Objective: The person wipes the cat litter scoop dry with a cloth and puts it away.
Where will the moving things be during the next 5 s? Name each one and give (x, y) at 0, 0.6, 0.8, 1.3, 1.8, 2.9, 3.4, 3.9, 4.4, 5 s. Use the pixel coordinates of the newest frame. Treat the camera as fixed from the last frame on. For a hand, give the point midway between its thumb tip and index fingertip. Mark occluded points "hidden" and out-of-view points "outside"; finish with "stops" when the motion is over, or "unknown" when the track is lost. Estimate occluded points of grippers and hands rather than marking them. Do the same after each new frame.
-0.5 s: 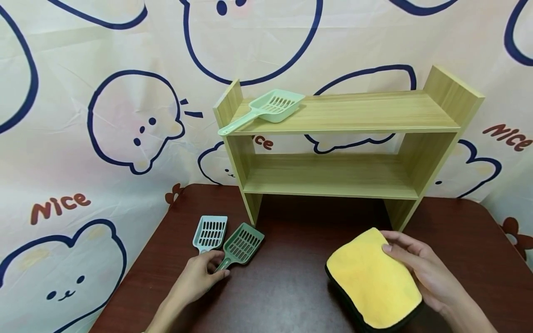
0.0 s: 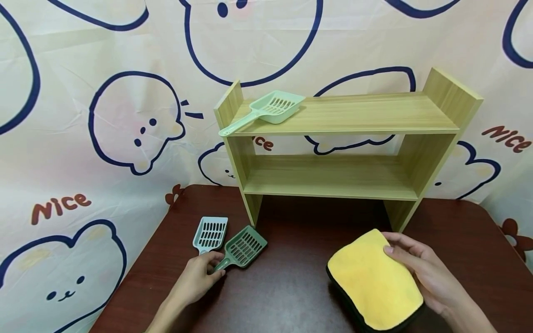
dark green litter scoop: (241, 251) (251, 244) (260, 239) (286, 223) (298, 211) (319, 222) (324, 226) (325, 227) (322, 224) (316, 224)
yellow cloth with dark backing: (375, 280) (374, 276) (375, 273) (382, 258) (374, 245) (363, 247) (355, 247) (345, 252) (350, 251) (362, 246)
left hand: (220, 265) (226, 256) (233, 250) (260, 231) (273, 219) (296, 229) (305, 234) (309, 237) (305, 235) (293, 231)
right hand: (377, 242) (377, 238) (379, 237) (386, 223) (378, 211) (361, 208) (346, 213) (334, 219) (346, 217) (360, 213)

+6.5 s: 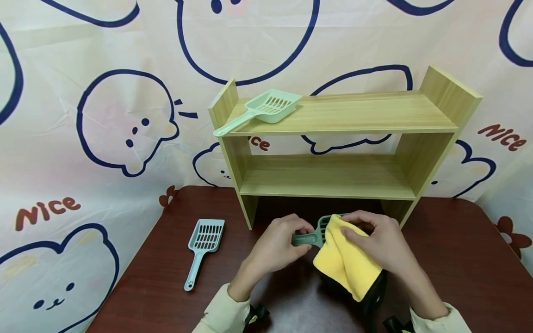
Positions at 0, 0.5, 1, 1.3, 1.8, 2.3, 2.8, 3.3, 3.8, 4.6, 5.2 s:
dark green litter scoop: (322, 232) (317, 225) (317, 228) (320, 230) (321, 233) (316, 225) (310, 222) (300, 217) (298, 215) (311, 220) (316, 222)
yellow cloth with dark backing: (349, 259) (354, 252) (354, 253) (349, 256) (348, 259) (356, 250) (367, 241) (373, 238) (378, 236) (362, 241) (359, 244)
left hand: (306, 240) (297, 235) (298, 236) (302, 238) (306, 241) (296, 235) (285, 229) (275, 224) (272, 223) (285, 227) (289, 228)
right hand: (335, 225) (350, 218) (348, 219) (339, 222) (334, 226) (352, 217) (367, 211) (376, 208) (377, 207) (360, 208) (357, 209)

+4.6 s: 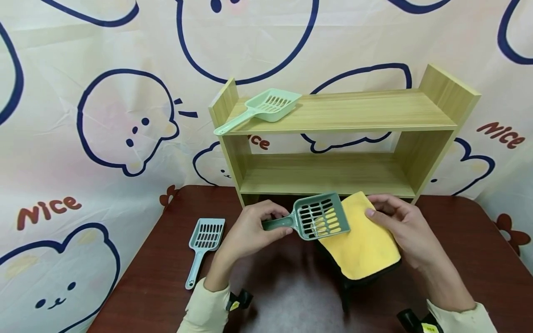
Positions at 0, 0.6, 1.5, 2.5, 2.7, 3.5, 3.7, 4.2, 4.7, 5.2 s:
dark green litter scoop: (311, 218) (316, 220) (323, 218) (319, 218) (320, 218) (317, 220) (316, 219) (321, 218) (322, 220) (317, 221)
yellow cloth with dark backing: (361, 239) (359, 242) (339, 249) (349, 244) (344, 247) (349, 246) (350, 244) (343, 247) (343, 249) (357, 243)
left hand: (285, 225) (289, 227) (296, 227) (294, 225) (295, 225) (291, 225) (292, 225) (296, 225) (297, 226) (292, 227)
right hand: (360, 206) (356, 207) (343, 214) (351, 208) (346, 210) (348, 210) (350, 209) (346, 210) (345, 213) (357, 207)

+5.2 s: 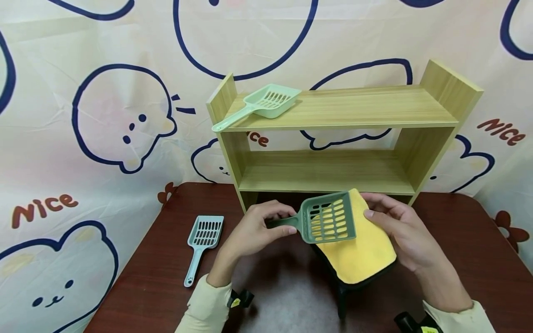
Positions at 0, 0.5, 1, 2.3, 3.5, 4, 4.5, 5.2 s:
dark green litter scoop: (316, 219) (315, 225) (314, 228) (322, 228) (324, 229) (319, 225) (312, 214) (308, 203)
yellow cloth with dark backing: (356, 240) (366, 236) (365, 237) (346, 246) (346, 246) (346, 247) (356, 243) (355, 241)
left hand: (291, 225) (288, 229) (288, 230) (296, 230) (298, 230) (292, 226) (285, 219) (282, 212)
right hand: (356, 205) (363, 203) (362, 204) (344, 210) (344, 211) (344, 212) (357, 207) (358, 208)

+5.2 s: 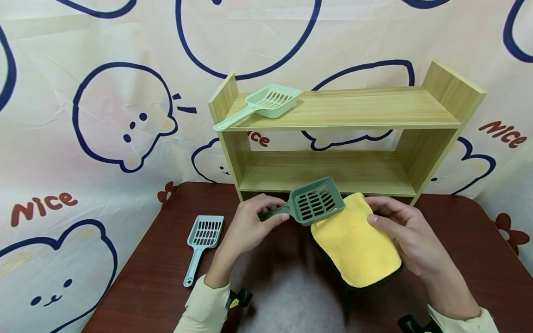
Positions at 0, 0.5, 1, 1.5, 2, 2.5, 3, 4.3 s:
dark green litter scoop: (309, 203) (316, 203) (319, 199) (317, 204) (320, 202) (313, 203) (311, 209) (323, 209)
yellow cloth with dark backing: (356, 242) (349, 245) (342, 253) (358, 249) (341, 260) (353, 248) (364, 244) (362, 242)
left hand: (282, 212) (291, 214) (296, 213) (292, 216) (293, 215) (288, 214) (284, 218) (291, 221)
right hand: (360, 209) (349, 214) (340, 221) (357, 214) (336, 226) (356, 213) (369, 207) (362, 205)

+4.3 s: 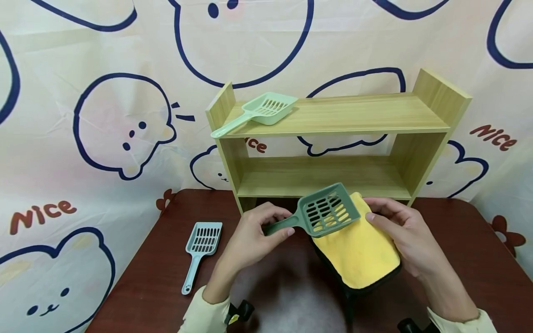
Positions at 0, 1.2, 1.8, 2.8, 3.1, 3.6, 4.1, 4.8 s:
dark green litter scoop: (319, 213) (296, 194) (292, 167) (311, 119) (316, 105) (324, 103) (322, 106) (317, 108)
yellow cloth with dark backing: (358, 244) (360, 247) (362, 257) (360, 260) (359, 261) (358, 262) (357, 264) (361, 264)
left hand: (288, 225) (268, 209) (259, 186) (279, 134) (288, 117) (297, 113) (298, 115) (281, 118)
right hand: (357, 208) (362, 212) (366, 223) (364, 226) (363, 227) (361, 229) (361, 231) (365, 231)

